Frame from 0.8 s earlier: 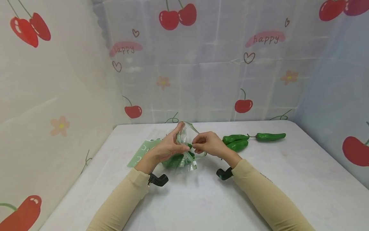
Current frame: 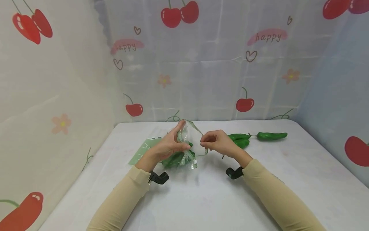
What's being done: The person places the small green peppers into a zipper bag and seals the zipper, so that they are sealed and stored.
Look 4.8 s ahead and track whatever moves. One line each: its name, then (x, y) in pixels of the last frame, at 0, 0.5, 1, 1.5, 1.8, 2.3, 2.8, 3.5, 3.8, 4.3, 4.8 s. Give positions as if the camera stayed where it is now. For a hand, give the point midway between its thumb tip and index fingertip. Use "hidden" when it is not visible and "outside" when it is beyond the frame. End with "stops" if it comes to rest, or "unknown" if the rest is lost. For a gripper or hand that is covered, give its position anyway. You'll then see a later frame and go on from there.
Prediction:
right hand: (203, 145) (215, 146) (231, 146) (244, 143) (252, 142) (261, 141) (267, 134) (270, 129) (270, 131) (274, 134) (274, 136)

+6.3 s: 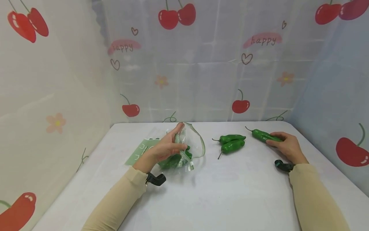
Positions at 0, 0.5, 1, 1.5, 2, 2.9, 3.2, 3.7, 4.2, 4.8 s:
small green pepper: (266, 137) (265, 134) (262, 132) (253, 127) (242, 125) (227, 127) (222, 130) (216, 134) (207, 136) (200, 139)
right hand: (270, 137) (270, 134) (267, 131) (257, 128) (246, 126) (232, 128) (226, 130) (221, 134) (211, 136) (205, 139)

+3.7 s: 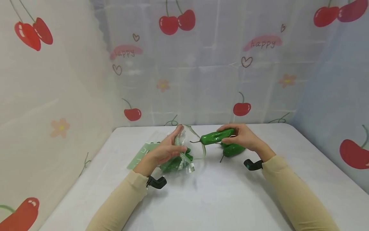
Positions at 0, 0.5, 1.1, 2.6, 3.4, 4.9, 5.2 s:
small green pepper: (217, 137) (208, 139) (201, 142) (189, 147) (184, 148) (183, 151) (183, 152)
right hand: (222, 137) (213, 139) (206, 142) (195, 145) (194, 145) (208, 146) (216, 147)

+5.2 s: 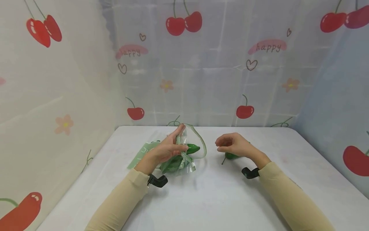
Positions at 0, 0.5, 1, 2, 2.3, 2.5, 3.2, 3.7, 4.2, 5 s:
small green pepper: (234, 154) (234, 154) (234, 154) (237, 152) (237, 153) (237, 153) (239, 154) (239, 153) (239, 149) (236, 144)
right hand: (218, 148) (228, 149) (237, 146) (240, 150) (240, 152) (240, 152) (241, 154) (241, 152) (241, 148) (238, 142)

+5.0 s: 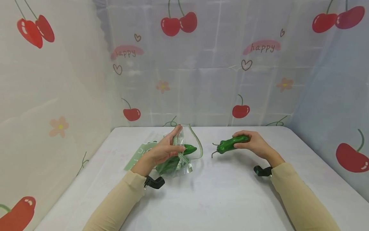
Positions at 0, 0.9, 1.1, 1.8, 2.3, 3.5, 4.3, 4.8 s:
small green pepper: (232, 143) (225, 138) (222, 139) (214, 137) (207, 139) (197, 145) (190, 149) (188, 151)
right hand: (235, 142) (228, 136) (226, 136) (217, 135) (211, 137) (199, 143) (195, 144) (194, 146)

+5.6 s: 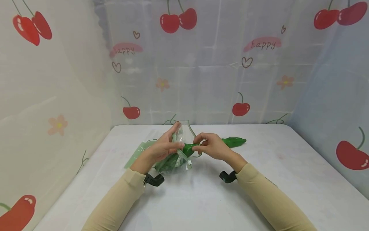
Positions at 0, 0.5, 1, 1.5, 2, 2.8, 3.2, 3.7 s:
right hand: (194, 147) (192, 149) (191, 151) (193, 147) (198, 145) (211, 141) (217, 140) (225, 139)

